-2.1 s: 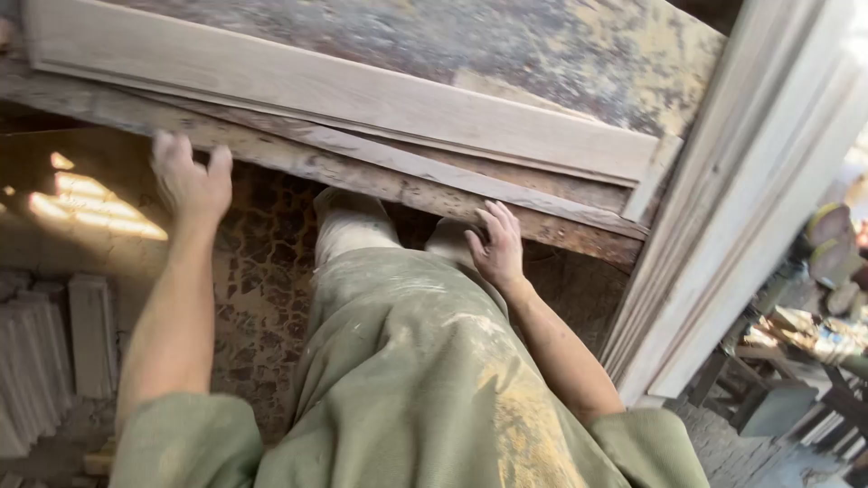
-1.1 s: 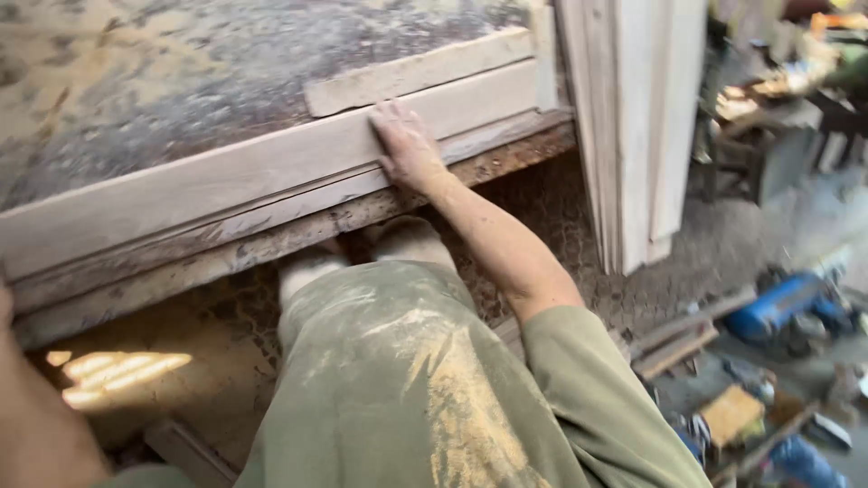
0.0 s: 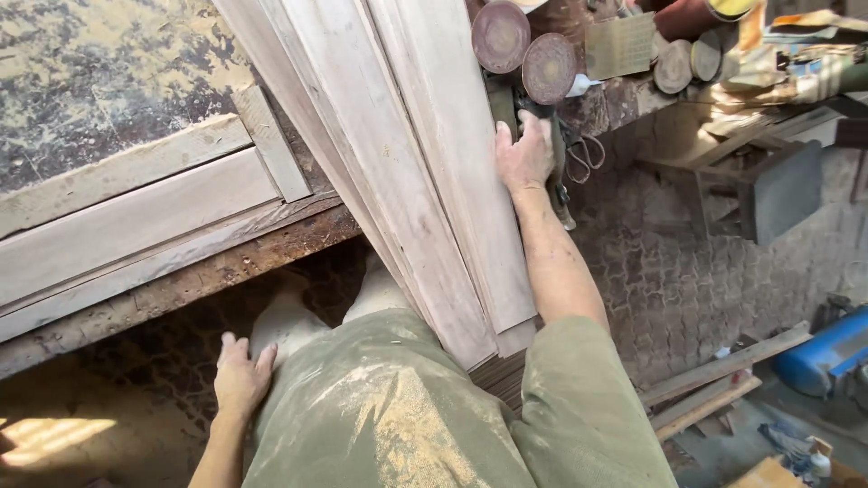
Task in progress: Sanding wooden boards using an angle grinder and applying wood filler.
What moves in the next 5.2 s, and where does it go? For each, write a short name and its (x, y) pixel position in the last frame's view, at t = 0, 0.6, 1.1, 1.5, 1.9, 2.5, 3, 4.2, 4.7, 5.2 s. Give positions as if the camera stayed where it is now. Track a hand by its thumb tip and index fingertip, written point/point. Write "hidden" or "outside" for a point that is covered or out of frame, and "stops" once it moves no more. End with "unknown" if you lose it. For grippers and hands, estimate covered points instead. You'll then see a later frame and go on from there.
angle grinder with yellow-rimmed sanding pad: (502, 98) (502, 98) (502, 98) (495, 116) (500, 112) (530, 364) outside (74, 380) outside (184, 258)
angle grinder with reddish sanding disc: (542, 138) (565, 104) (556, 124) stops
left hand: (272, 348)/(252, 357) (264, 373)/(264, 388) (274, 365)/(261, 373) (287, 366)/(269, 366) (293, 383)/(277, 380) (294, 375)/(281, 365) outside/(288, 473) (155, 442)/(153, 413) outside/(64, 438) (219, 331)/(223, 335)
right hand: (502, 127)/(521, 116) (542, 113)/(583, 93) (490, 110)/(508, 89) (492, 119)/(512, 77) (492, 126)/(516, 97) (499, 397)/(526, 362) outside (94, 379)/(101, 361) outside (171, 274)/(191, 249)

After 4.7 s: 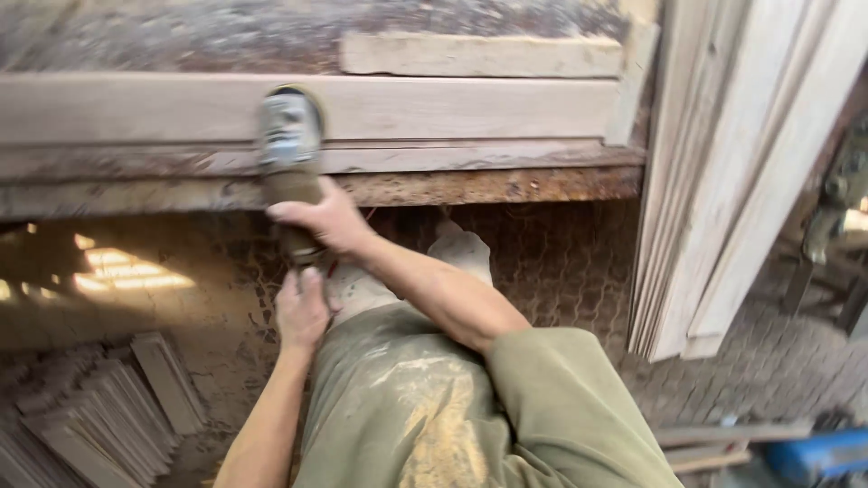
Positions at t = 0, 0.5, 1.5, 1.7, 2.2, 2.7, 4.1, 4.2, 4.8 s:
angle grinder with yellow-rimmed sanding pad: (293, 176) (563, 162) (468, 155) (305, 159) outside outside (147, 173) (44, 178) (47, 186)
left hand: (312, 268)/(337, 283) (525, 242)/(507, 246) (443, 229)/(429, 241) (295, 244)/(297, 258) outside/(21, 298) outside/(11, 287) (172, 263)/(197, 275) (97, 270)/(137, 290) (82, 277)/(126, 293)
right hand: (275, 214)/(291, 190) (541, 172)/(541, 155) (454, 170)/(452, 156) (289, 187)/(299, 170) outside outside (128, 218)/(146, 190) (31, 228)/(52, 195) outside/(21, 205)

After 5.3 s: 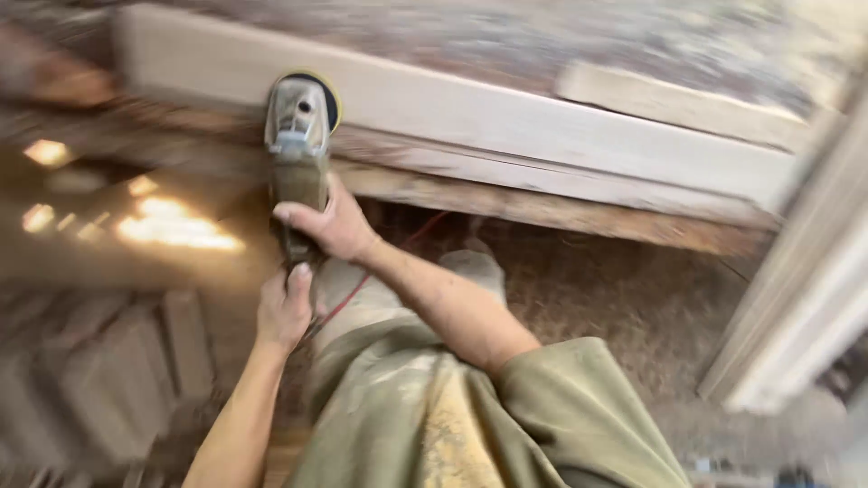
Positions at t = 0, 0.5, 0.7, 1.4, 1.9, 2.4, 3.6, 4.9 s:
long pale wooden board: (454, 111) (454, 111) (454, 111) (454, 111) (454, 111) (454, 111) (454, 111) (425, 130)
angle grinder with yellow-rimmed sanding pad: (300, 169) (725, 224) (720, 229) (113, 173) (466, 206) (739, 219) (524, 234) (488, 338)
left hand: (309, 267)/(315, 292) (687, 284)/(642, 272) (674, 276)/(628, 268) (148, 259)/(206, 284) (450, 296)/(428, 316) (701, 273)/(648, 262) (493, 304)/(468, 305) (479, 146)/(490, 105)
right hand: (272, 217)/(293, 189) (703, 231)/(691, 220) (705, 230)/(689, 223) (88, 221)/(132, 190) (443, 245)/(452, 219) (716, 219)/(699, 211) (525, 231)/(508, 224) (446, 359)/(482, 341)

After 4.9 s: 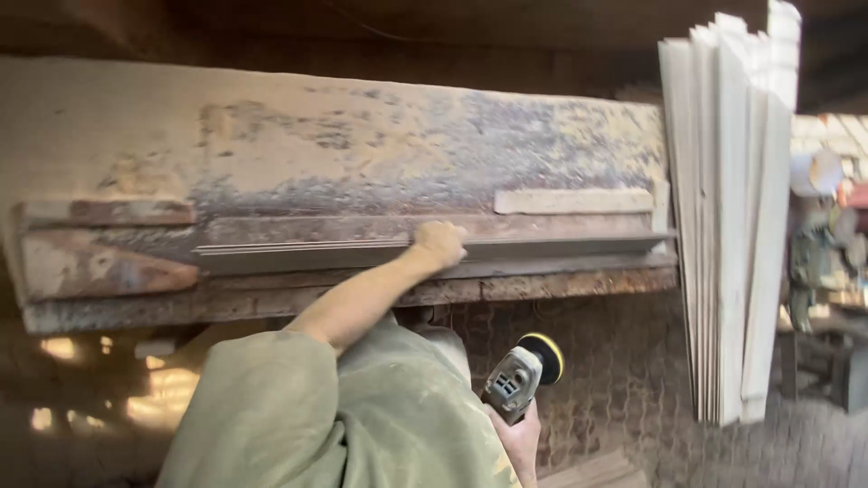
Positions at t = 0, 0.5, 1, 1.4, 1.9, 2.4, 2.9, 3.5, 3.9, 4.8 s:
long pale wooden board: (427, 249) (235, 201) hidden hidden hidden (297, 335) stops
angle grinder with yellow-rimmed sanding pad: (513, 386) (505, 345) (489, 295) (528, 241) (469, 306) (499, 379) (473, 402) (428, 395) (426, 392) (431, 289)
long pale wooden board with a knot: hidden hidden hidden hidden (690, 209) (688, 165) (441, 248) (403, 242) (435, 231) (447, 234)
left hand: (468, 251)/(468, 225) (192, 262)/(185, 277) (200, 251)/(174, 282) (522, 299)/(521, 240) (492, 332)/(478, 293) (519, 391)/(503, 363) (498, 405)/(462, 374) (454, 415)/(436, 377) (466, 389)/(417, 383) (456, 361)/(431, 371)
right hand: (486, 412)/(509, 392) (484, 374)/(499, 358) (472, 328)/(494, 302) (545, 281)/(540, 234) (708, 273)/(744, 265) (703, 280)/(732, 260) (546, 252)/(541, 250) (495, 262)/(491, 230) (507, 256)/(506, 222) (438, 294)/(438, 274)

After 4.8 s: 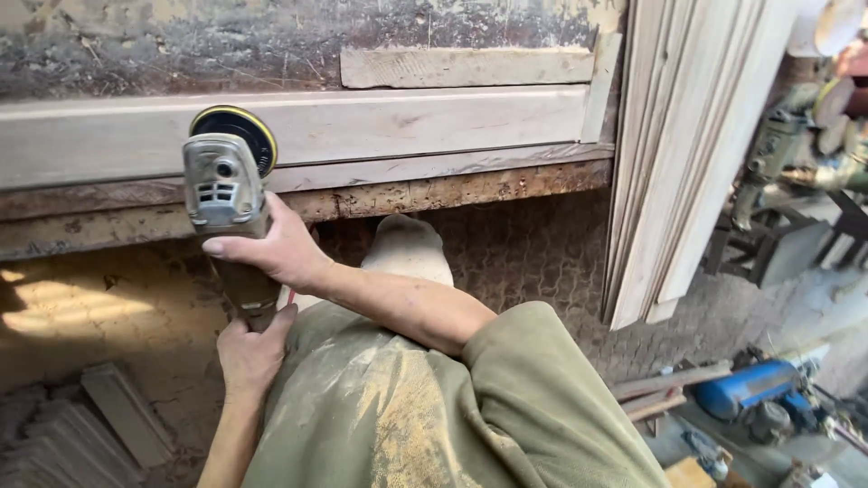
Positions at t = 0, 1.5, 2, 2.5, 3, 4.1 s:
angle grinder with yellow-rimmed sanding pad: (236, 224) (543, 165) (382, 168) outside outside (460, 190)
left hand: (297, 309)/(271, 319) (517, 231)/(509, 237) (372, 247)/(359, 245) outside/(4, 326) outside/(35, 321) (433, 256)/(419, 254)
right hand: (202, 250)/(229, 207) (523, 185)/(514, 174) (363, 200)/(365, 178) outside outside (452, 205)/(444, 193)

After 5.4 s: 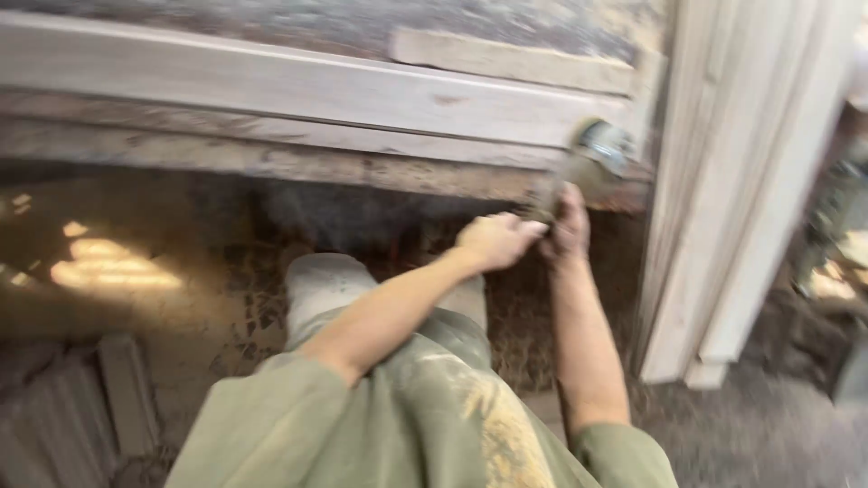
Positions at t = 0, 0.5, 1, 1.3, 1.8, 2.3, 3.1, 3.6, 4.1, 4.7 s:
angle grinder with yellow-rimmed sanding pad: (580, 176) (242, 146) (45, 152) (361, 173) (586, 246) (527, 283) (369, 124) (381, 117) (389, 130) (355, 122)
long pale wooden board with a knot: (319, 88) (319, 88) (319, 88) (319, 88) (319, 88) (320, 109) outside outside hidden hidden
left hand: (542, 227)/(516, 234) (247, 231)/(250, 257) (61, 232)/(106, 250) (355, 263)/(332, 270) (522, 288)/(498, 280) (363, 100)/(328, 65) outside outside outside (374, 153)/(368, 107)
right hand: (566, 184)/(560, 186) (214, 187)/(224, 165) outside/(63, 170) (347, 190)/(340, 174) (607, 249)/(582, 217) (543, 290)/(536, 256) (370, 106)/(380, 95) (375, 98)/(389, 88) (369, 119)/(400, 116) (644, 172)/(654, 171)

